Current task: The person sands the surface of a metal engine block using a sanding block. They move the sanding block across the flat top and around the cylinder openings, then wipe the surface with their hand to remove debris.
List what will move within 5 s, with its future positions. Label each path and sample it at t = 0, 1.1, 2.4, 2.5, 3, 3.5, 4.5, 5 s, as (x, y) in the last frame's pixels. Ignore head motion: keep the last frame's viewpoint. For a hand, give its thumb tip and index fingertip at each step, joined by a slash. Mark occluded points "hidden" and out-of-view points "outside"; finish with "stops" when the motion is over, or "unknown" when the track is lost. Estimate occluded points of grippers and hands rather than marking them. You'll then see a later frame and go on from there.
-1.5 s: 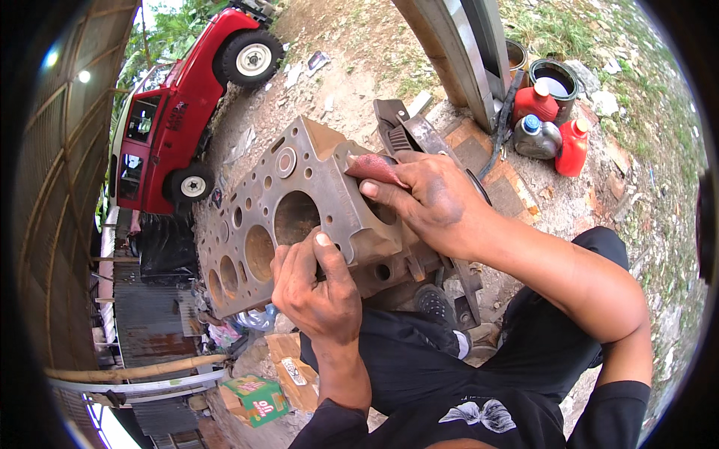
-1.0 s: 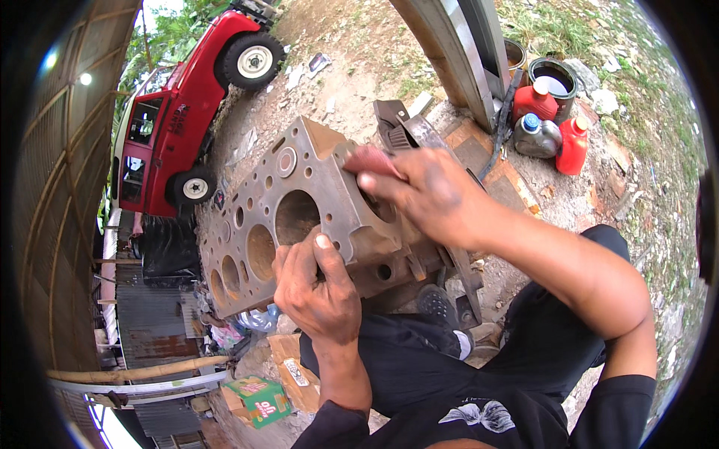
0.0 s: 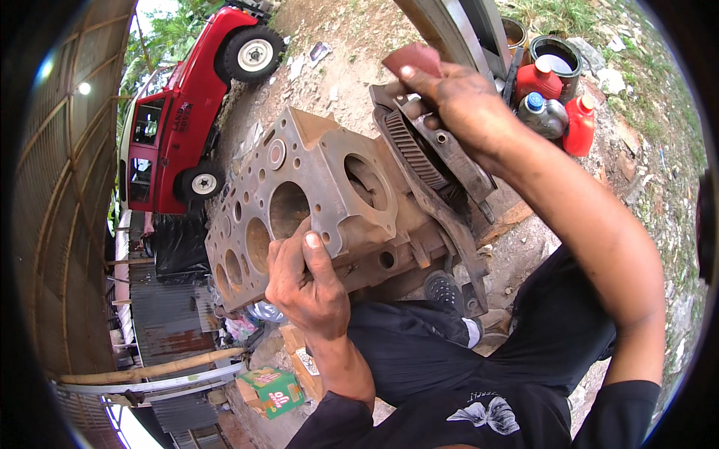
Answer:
folded red and grey sandpaper: (412, 61) (412, 186) (402, 159) (411, 181) (389, 165) (406, 172) (403, 160) (385, 175)
left hand: (310, 233)/(314, 218) (313, 224)/(319, 227) (307, 210)/(316, 237) (306, 211)/(314, 237) (290, 214)/(302, 234) (290, 224)/(292, 239) (290, 225)/(297, 221) (286, 227)/(301, 229)
right hand: (400, 73)/(397, 87) (402, 198)/(397, 180) (394, 180)/(387, 163) (401, 195)/(391, 174) (391, 195)/(378, 174) (404, 190)/(390, 170) (399, 191)/(384, 166) (405, 206)/(393, 191)

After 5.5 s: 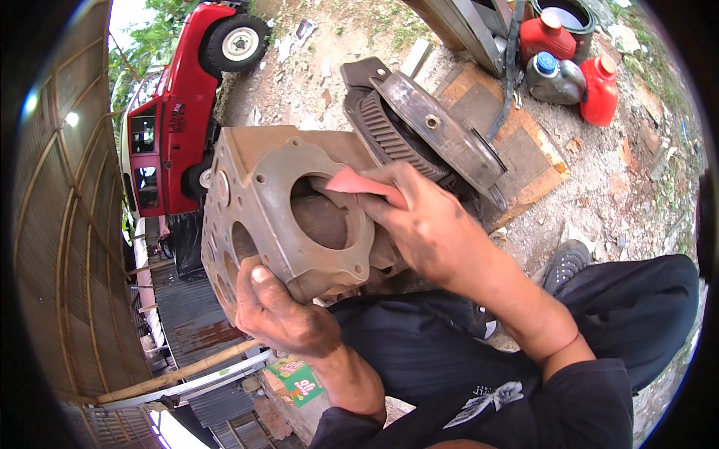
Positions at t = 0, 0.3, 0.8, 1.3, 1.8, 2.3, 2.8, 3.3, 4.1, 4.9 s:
folded red and grey sandpaper: (363, 185) (366, 184) (369, 161) (383, 155) (401, 184) (396, 193) (393, 198) (396, 209) (395, 210) (389, 182)
left hand: (253, 265)/(277, 258) (255, 265)/(276, 261) (258, 252)/(275, 249) (278, 232)/(292, 235) (272, 234)/(287, 229) (270, 235)/(286, 228) (267, 235)/(284, 233) (266, 238)/(283, 234) (273, 245)/(289, 241) (269, 234)/(283, 232)
right hand: (387, 216)/(358, 189) (385, 211)/(357, 188) (390, 203)/(347, 171) (392, 183)/(358, 154) (410, 213)/(374, 184) (411, 218)/(372, 191) (403, 226)/(368, 197) (407, 239)/(370, 212) (404, 235)/(368, 205) (411, 215)/(373, 191)

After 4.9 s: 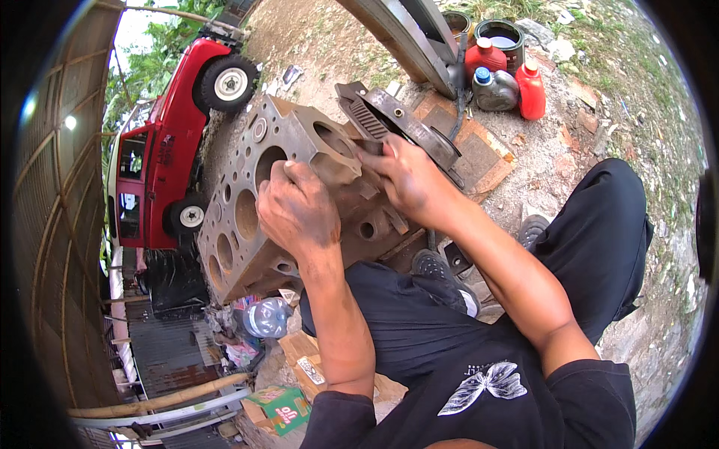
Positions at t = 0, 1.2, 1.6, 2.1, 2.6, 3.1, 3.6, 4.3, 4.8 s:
folded red and grey sandpaper: (372, 147) (412, 85) (422, 49) (380, 117) (378, 139) (377, 135) (373, 129) (371, 144) (370, 132)
left hand: (290, 161)/(294, 177) (292, 172)/(297, 181) (290, 185)/(296, 193) (292, 184)/(298, 189) (291, 183)/(295, 187) (289, 182)/(296, 188) (292, 181)/(295, 186) stops
right hand: (388, 172)/(360, 154) (411, 57)/(396, 56) (417, 57)/(412, 58) (365, 135)/(366, 139) (356, 152)/(375, 131) (352, 148)/(383, 120) (369, 153)/(364, 137) (375, 166)/(352, 140) (373, 159)/(351, 140)

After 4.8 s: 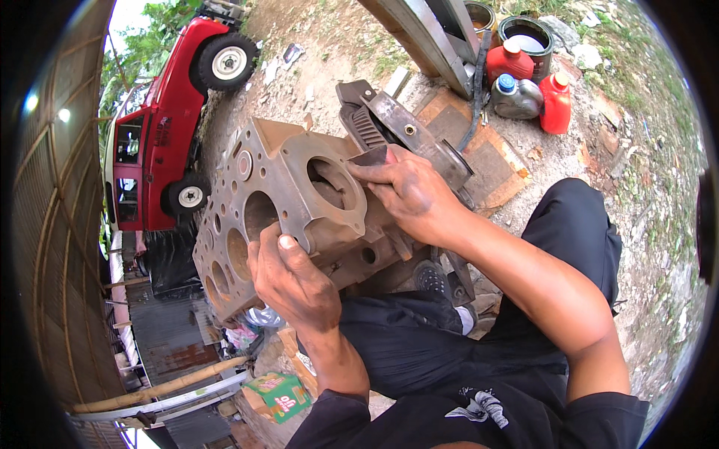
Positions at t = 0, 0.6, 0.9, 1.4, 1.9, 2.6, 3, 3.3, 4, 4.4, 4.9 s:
folded red and grey sandpaper: (373, 157) (362, 150) (367, 141) (369, 137) (367, 123) (338, 126) (338, 129) (335, 127) (355, 125) (395, 79) (409, 93)
left hand: (283, 236)/(285, 226) (281, 234)/(285, 226) (284, 234)/(287, 220) (295, 240)/(288, 215) (302, 243)/(283, 220) (300, 233)/(289, 220) (289, 229)/(283, 214) (291, 231)/(287, 219) (290, 260)/(281, 213) (295, 269)/(282, 216) (293, 261)/(282, 216)
right hand: (376, 189)/(351, 166) (366, 177)/(346, 157) (371, 169)/(357, 152) (368, 167)/(345, 150) (356, 161)/(339, 139) (350, 169)/(317, 142) (344, 169)/(312, 144) (345, 168)/(313, 146) (362, 162)/(333, 146) (368, 110)/(361, 88) (393, 124)/(378, 109)

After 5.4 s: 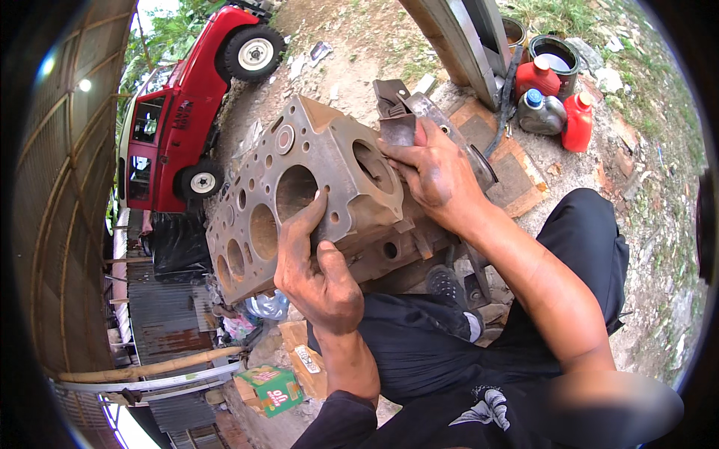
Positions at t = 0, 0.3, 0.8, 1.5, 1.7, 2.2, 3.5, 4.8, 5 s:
folded red and grey sandpaper: (400, 131) (395, 123) (394, 133) (390, 129) (386, 117) (391, 131) (466, 97) (389, 149) (373, 134)
left hand: (329, 243)/(319, 195) (328, 246)/(319, 196) (326, 246)/(318, 195) (329, 242)/(317, 195) (330, 239)/(316, 192) (326, 239)/(315, 192) (327, 225)/(320, 198) (331, 215)/(322, 194) (328, 213)/(318, 193)
right hand: (400, 161)/(383, 143) (408, 160)/(384, 143) (401, 162)/(378, 147) (402, 163)/(374, 145) (396, 157)/(371, 139) (393, 159)/(369, 142) (443, 122)/(424, 114) (386, 182)/(371, 171) (375, 172)/(359, 162)

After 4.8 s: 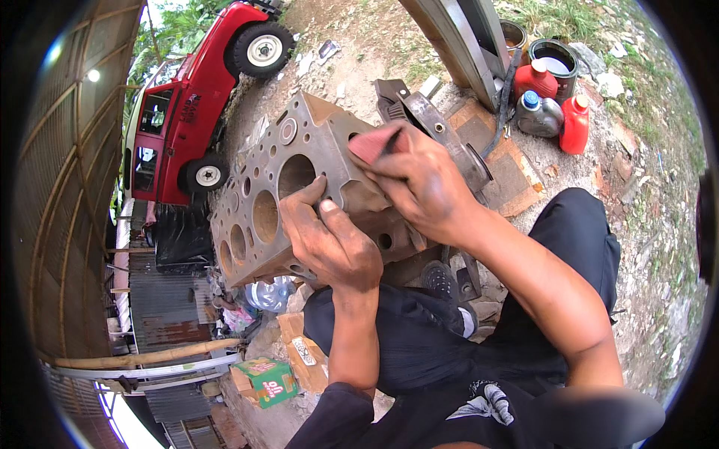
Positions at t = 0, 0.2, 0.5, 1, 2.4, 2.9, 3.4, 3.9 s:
folded red and grey sandpaper: (380, 144) (365, 130) (385, 166) (382, 158) (444, 141) (414, 139) (401, 147) (397, 165)
left hand: (324, 202)/(317, 184) (322, 199)/(314, 183) (322, 199)/(315, 184) (322, 197)/(317, 182) (370, 224)/(330, 186) (380, 241)/(336, 197) (362, 231)/(273, 190) (324, 235)/(299, 193)
right hand: (376, 174)/(362, 163) (366, 164)/(352, 155) (388, 195)/(375, 186) (386, 191)/(367, 182) (430, 166)/(419, 146) (411, 156)/(400, 152) (390, 176)/(388, 165) (376, 177)/(390, 136)

